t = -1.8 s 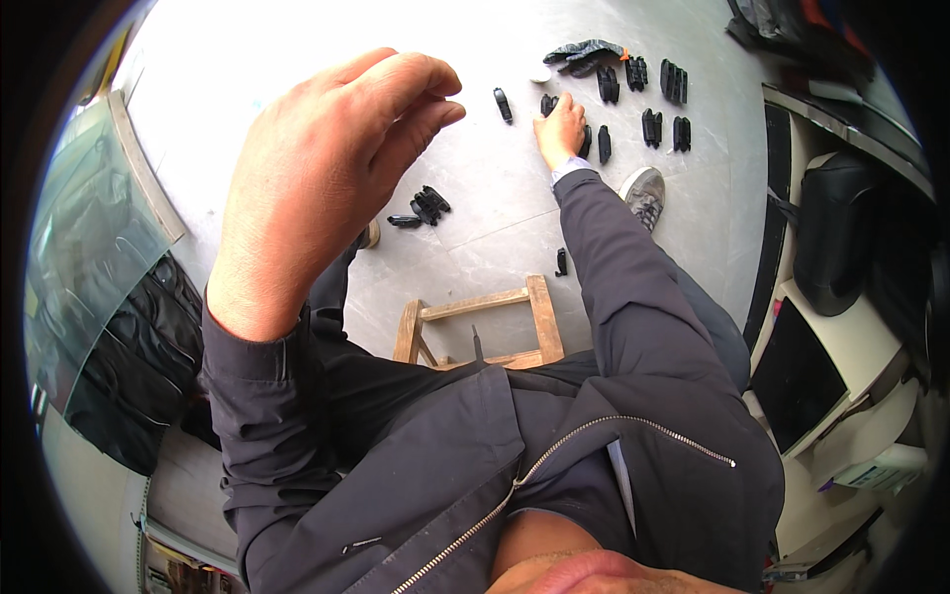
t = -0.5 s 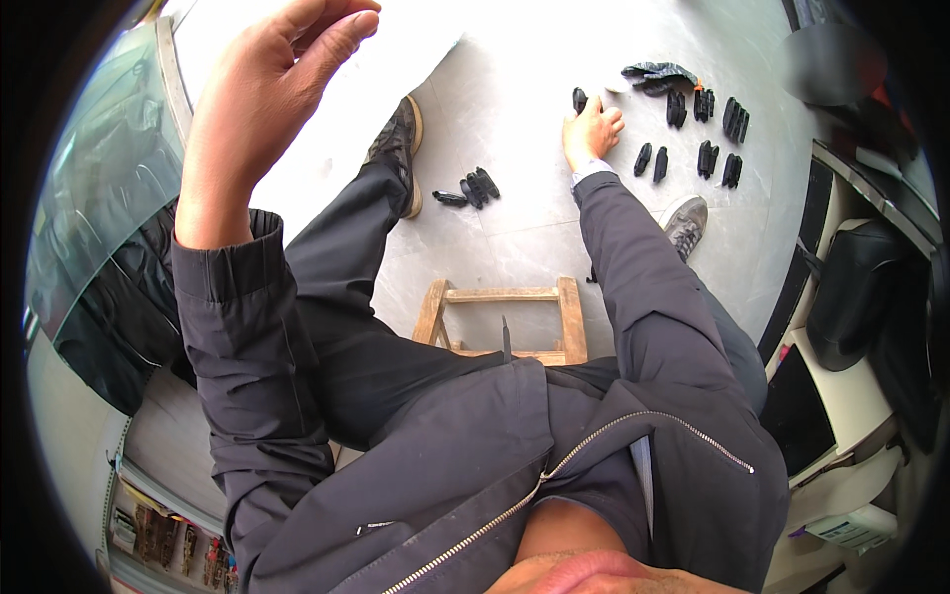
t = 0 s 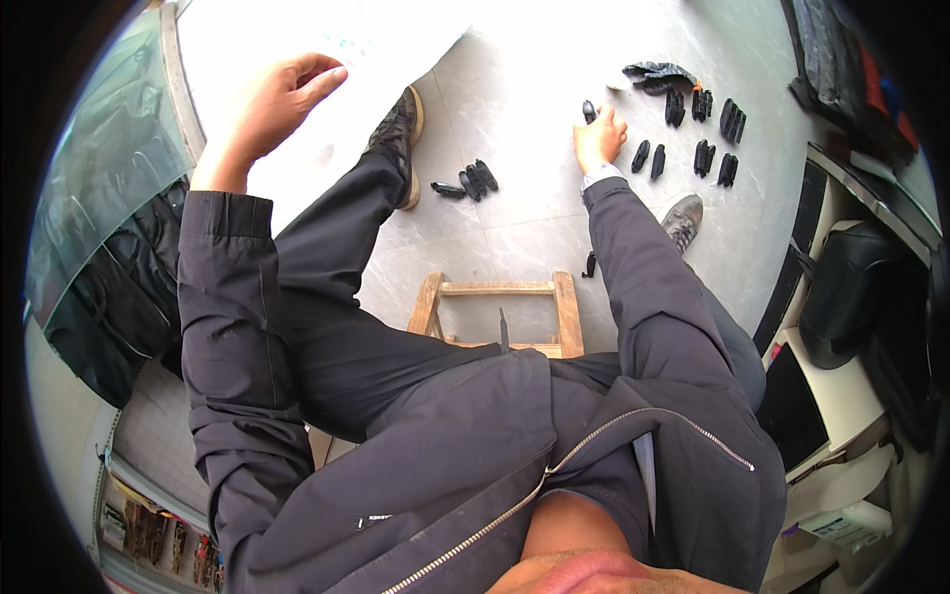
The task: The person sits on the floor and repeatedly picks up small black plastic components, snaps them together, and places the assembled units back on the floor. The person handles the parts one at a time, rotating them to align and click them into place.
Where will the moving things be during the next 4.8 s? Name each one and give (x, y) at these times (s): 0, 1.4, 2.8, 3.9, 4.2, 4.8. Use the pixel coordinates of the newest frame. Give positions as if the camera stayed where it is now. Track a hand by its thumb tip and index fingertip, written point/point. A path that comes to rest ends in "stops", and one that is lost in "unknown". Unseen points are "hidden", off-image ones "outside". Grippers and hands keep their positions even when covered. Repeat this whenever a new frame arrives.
white plastic bag: (371, 67) (395, 51) (581, 177) (607, 160) (605, 147) (629, 136)
bunch of black plastic clips: (597, 113) (819, 233) (564, 96) (594, 60) hidden hidden
black plastic clip: (588, 111) (831, 469) hidden hidden hidden hidden
left hand: (343, 75)/(337, 69) (363, 93)/(363, 96) (626, 18)/(631, 23) outside outside outside
right hand: (578, 125)/(601, 112) (829, 228)/(830, 174) (549, 91)/(558, 79) (582, 93)/(585, 82) (693, 92)/(681, 93) (626, 147)/(659, 144)

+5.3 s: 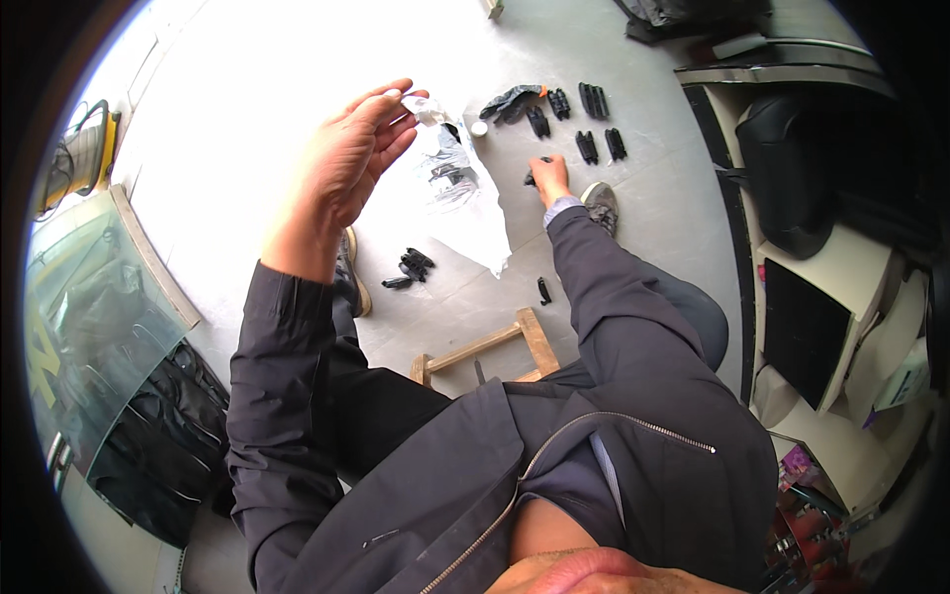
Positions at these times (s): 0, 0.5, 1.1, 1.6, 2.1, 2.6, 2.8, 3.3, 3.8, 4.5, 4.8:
white plastic bag: (462, 190) (462, 212) (429, 228) (431, 261) (436, 220) (453, 204) (465, 203) (482, 189) (484, 177) (478, 179) (474, 179)
pair of black plastic clips: (536, 171) (494, 213) (465, 290) (423, 216) (455, 177) (454, 146) (450, 136) hidden hidden hidden hidden
left hand: (392, 91)/(406, 85) (416, 120)/(418, 87) (412, 151)/(379, 143) (417, 153)/(394, 137) (440, 113)/(423, 121) (433, 110)/(425, 106) (430, 117)/(422, 112) (394, 138)/(389, 136) (402, 155)/(393, 152) stops
right hand: (529, 160)/(537, 154) (472, 192)/(464, 177) (439, 249)/(424, 239) (408, 211)/(409, 191) (446, 166)/(440, 166) (457, 139)/(452, 142) (445, 141)/(440, 145) (558, 120)/(569, 112) (577, 153)/(604, 123) (575, 156)/(588, 137) (575, 152)/(592, 134)

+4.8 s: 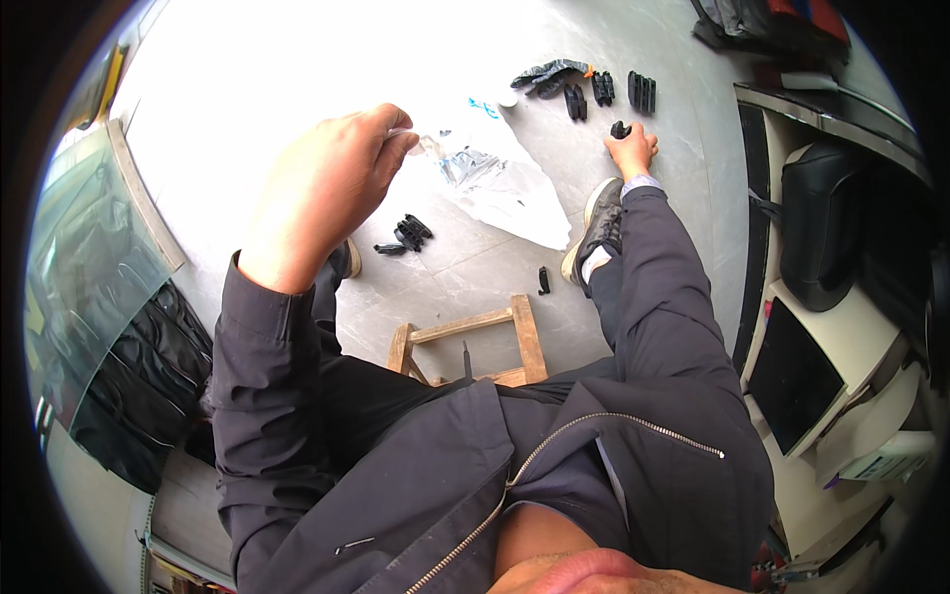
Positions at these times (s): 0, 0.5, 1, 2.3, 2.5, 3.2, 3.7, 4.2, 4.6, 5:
white plastic bag: (490, 175) (486, 179) (481, 181) (479, 176) (480, 188) (430, 198) (476, 163) (500, 170) (504, 159) (494, 161)
bunch of black plastic clips: (622, 131) (622, 133) (618, 120) (584, 101) (546, 118) (448, 127) (441, 130) (427, 135) hidden hidden
bunch of black plastic clips: (640, 92) (640, 92) (640, 92) (640, 92) (640, 92) (640, 92) (640, 92) (628, 82) (619, 74) (604, 93)
left hand: (409, 137)/(397, 130) (416, 132)/(402, 126) (421, 134)/(406, 125) (437, 85)/(457, 50) (442, 64)/(459, 43) (419, 105)/(441, 79) (396, 112)/(420, 86) (389, 108)/(412, 85) (390, 124)/(415, 97) (387, 126)/(410, 102)
right hand: (607, 141)/(630, 125) (609, 129)/(633, 122) (618, 121)/(625, 121) (587, 91)/(587, 74) (563, 109)/(523, 63) (427, 101)/(423, 111) (402, 137)/(400, 125) (599, 68)/(628, 48) (587, 86)/(621, 68) (583, 106)/(612, 82)

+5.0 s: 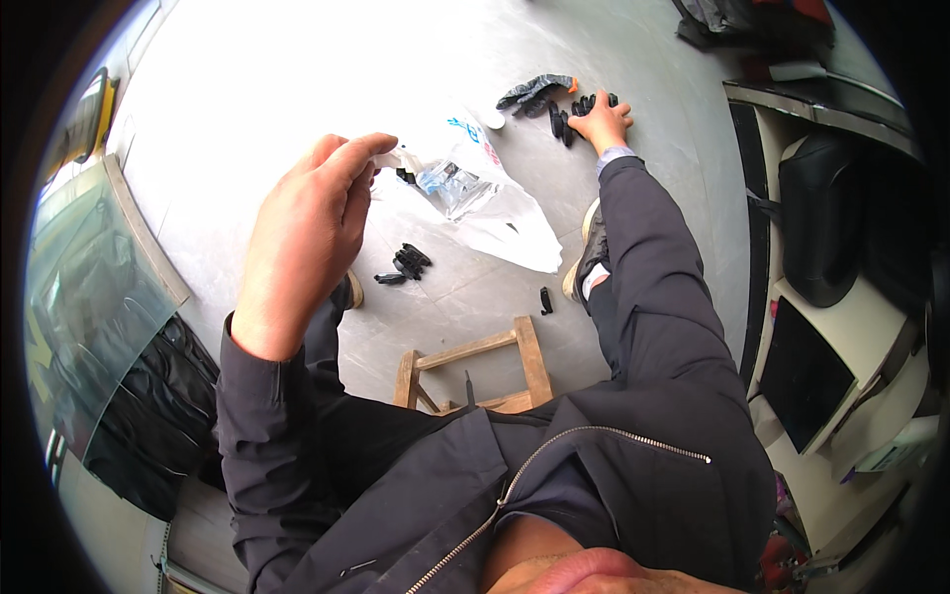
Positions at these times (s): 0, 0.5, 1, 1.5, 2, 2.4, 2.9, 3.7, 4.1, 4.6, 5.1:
white plastic bag: (475, 198) (465, 203) (468, 234) (439, 231) (449, 208) (451, 206) (446, 223) (437, 213) (440, 212) (443, 221) (418, 236)
bunch of black plastic clips: (592, 105) (586, 100) (455, 205) hidden hidden hidden hidden hidden hidden hidden hidden
small bunch of black plastic clips: (561, 125) (561, 125) (561, 125) (561, 125) (560, 116) (553, 117) (487, 178) hidden hidden hidden hidden
gray and black work glove with orange cuff: (536, 94) (536, 94) (536, 94) (536, 94) (536, 94) (536, 94) (536, 94) (536, 94) (545, 95) (526, 130) (443, 186)
left hand: (366, 171)/(386, 144) (372, 159)/(387, 137) (387, 150)/(399, 121) (382, 163)/(398, 130) (367, 160)/(379, 132) (373, 158)/(385, 130) (376, 141)/(382, 113) (359, 162)/(367, 130) (368, 168)/(377, 135) (372, 150)/(381, 122) (381, 138)/(389, 120)
right hand: (572, 120)/(600, 92) (566, 108)/(589, 86) (458, 215)/(438, 184) (401, 162)/(401, 146) (547, 124)/(580, 112) (545, 126)/(564, 116) (504, 186)/(470, 168) (506, 87)/(511, 44) (489, 127)/(497, 100) (527, 135)/(524, 129) (434, 167)/(429, 164)

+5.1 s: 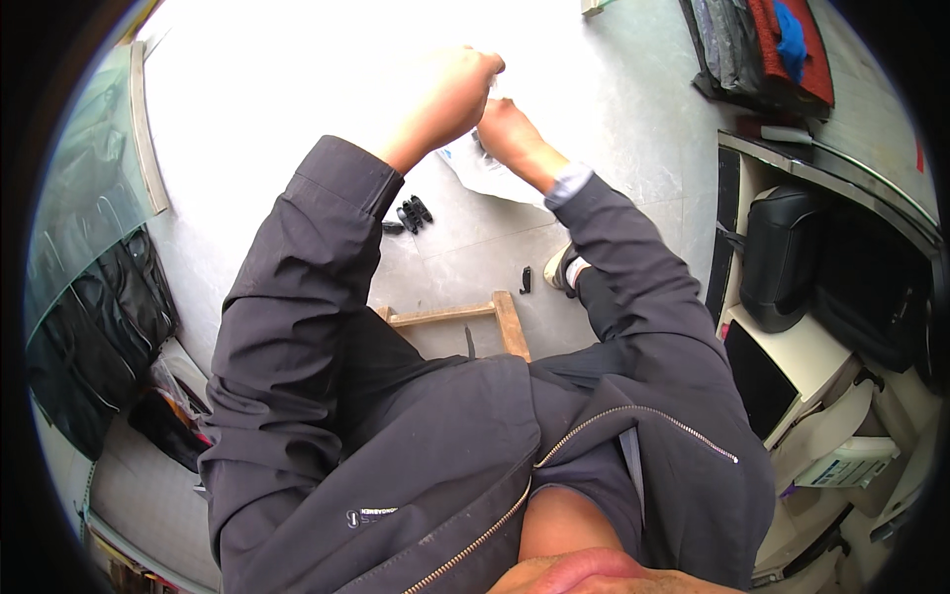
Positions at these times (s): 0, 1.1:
left hand: (488, 74)/(493, 65) (414, 135)/(442, 109)
right hand: (479, 126)/(474, 123) (388, 228)/(387, 211)

